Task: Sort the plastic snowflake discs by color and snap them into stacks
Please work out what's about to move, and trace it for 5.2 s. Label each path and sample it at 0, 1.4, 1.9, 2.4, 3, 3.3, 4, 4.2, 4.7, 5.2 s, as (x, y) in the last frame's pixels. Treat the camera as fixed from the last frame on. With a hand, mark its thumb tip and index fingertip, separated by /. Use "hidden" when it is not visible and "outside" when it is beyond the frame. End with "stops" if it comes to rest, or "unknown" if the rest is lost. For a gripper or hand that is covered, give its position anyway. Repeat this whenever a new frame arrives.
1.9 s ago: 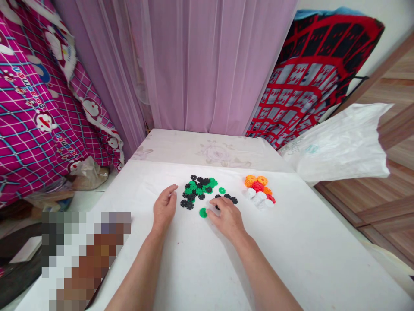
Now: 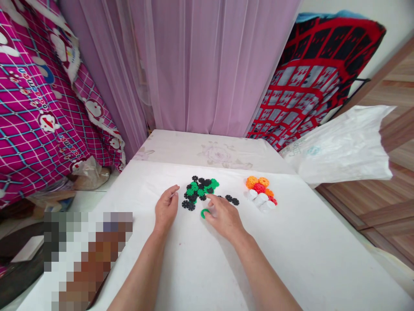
green snowflake disc: (201, 193) (206, 211) (205, 213) (205, 213) (205, 213) (205, 213) hidden hidden hidden hidden
green snowflake disc: hidden hidden hidden hidden (215, 197) (216, 198) (206, 211) stops
right hand: (210, 211)/(206, 197) (208, 216)/(205, 200) (196, 196)/(191, 191) (204, 194)/(198, 193) (213, 198)/(212, 194) (215, 200)/(213, 193) (206, 217)/(203, 201) (204, 217)/(201, 202) (223, 201)/(222, 198) (219, 202)/(218, 193)

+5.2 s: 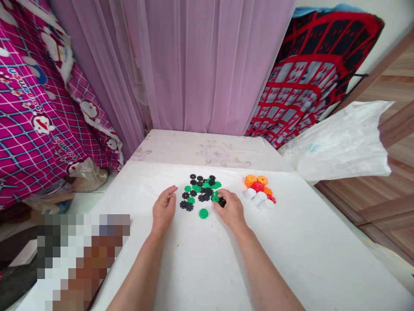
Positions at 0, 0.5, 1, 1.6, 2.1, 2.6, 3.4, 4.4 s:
green snowflake disc: (215, 199) (204, 212) (204, 213) (204, 213) (204, 213) hidden hidden hidden
green snowflake disc: hidden (218, 194) (218, 194) (218, 194) (215, 192) (205, 212) (204, 214) hidden
green snowflake disc: (191, 200) (191, 200) (191, 200) (191, 200) (191, 200) (191, 200) (191, 201) (204, 211)
right hand: (217, 202)/(217, 193) (208, 216)/(204, 203) (222, 196)/(219, 192) (220, 201)/(219, 191) (216, 195)/(215, 186) (209, 216)/(203, 203) (196, 204)/(191, 200) (209, 215)/(206, 212)

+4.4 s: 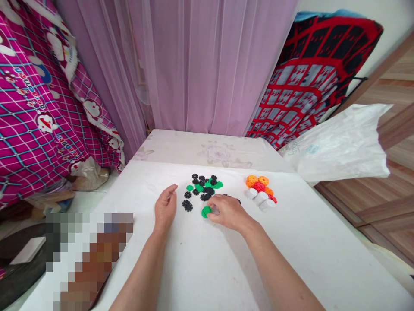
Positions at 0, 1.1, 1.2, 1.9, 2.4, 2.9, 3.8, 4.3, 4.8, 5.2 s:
green snowflake disc: hidden (219, 193) (219, 193) (218, 192) (208, 208) (206, 210) (206, 212) hidden hidden hidden
green snowflake disc: hidden hidden hidden hidden (218, 191) (218, 191) (220, 190) (207, 210) stops
right hand: (211, 214)/(208, 211) (222, 198)/(216, 191) (222, 197)/(218, 191) (220, 196)/(220, 191) (213, 212)/(211, 204) (211, 215)/(207, 207) (220, 194)/(220, 189) (211, 214)/(207, 209) (210, 217)/(208, 208) (218, 202)/(215, 199)

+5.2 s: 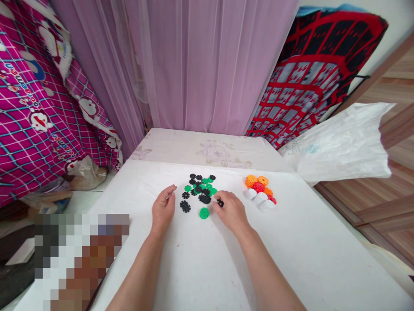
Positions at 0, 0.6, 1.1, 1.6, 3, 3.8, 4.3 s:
green snowflake disc: (213, 191) (214, 195) (204, 210) (204, 212) hidden hidden hidden
green snowflake disc: hidden (207, 192) (207, 192) hidden (204, 211) stops
right hand: (216, 203)/(213, 199) (216, 200)/(215, 193) (208, 214)/(204, 208) (211, 200)/(201, 195) (209, 214)/(204, 207) (209, 217)/(202, 210) (207, 219)/(202, 213)

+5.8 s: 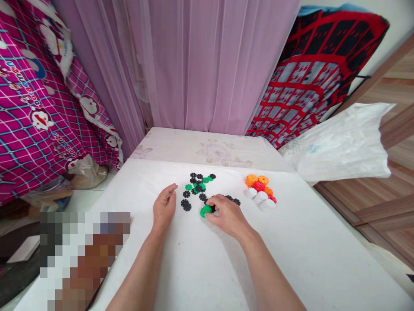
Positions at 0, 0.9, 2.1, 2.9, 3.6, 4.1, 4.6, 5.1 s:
green snowflake disc: (206, 180) (206, 180) (214, 190) (207, 209) (206, 211) (206, 211) (206, 211) hidden
green snowflake disc: (211, 178) (211, 178) (211, 178) (211, 178) (211, 179) (217, 183) (216, 201) (207, 209)
right hand: (210, 214)/(206, 208) (220, 211)/(212, 215) (213, 194)/(212, 189) (208, 213)/(206, 207) (211, 182)/(208, 176) (214, 185)/(216, 183) (218, 199)/(216, 198) (210, 205)/(208, 205)

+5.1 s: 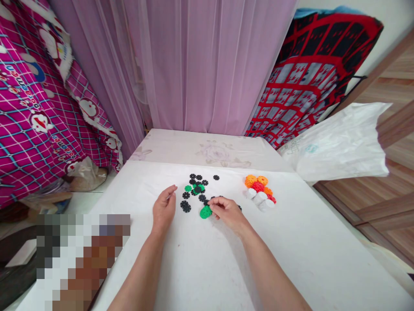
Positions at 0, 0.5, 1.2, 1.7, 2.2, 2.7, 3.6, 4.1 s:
green snowflake disc: (202, 187) (202, 187) (201, 189) (206, 190) (207, 189) (209, 207) (206, 211) (206, 211)
right hand: (210, 206)/(208, 205) (213, 207)/(209, 209) (208, 192)/(198, 186) (219, 195)/(210, 194) (208, 192)/(206, 185) (214, 214)/(211, 205) (198, 195)/(194, 189) (206, 194)/(204, 191)

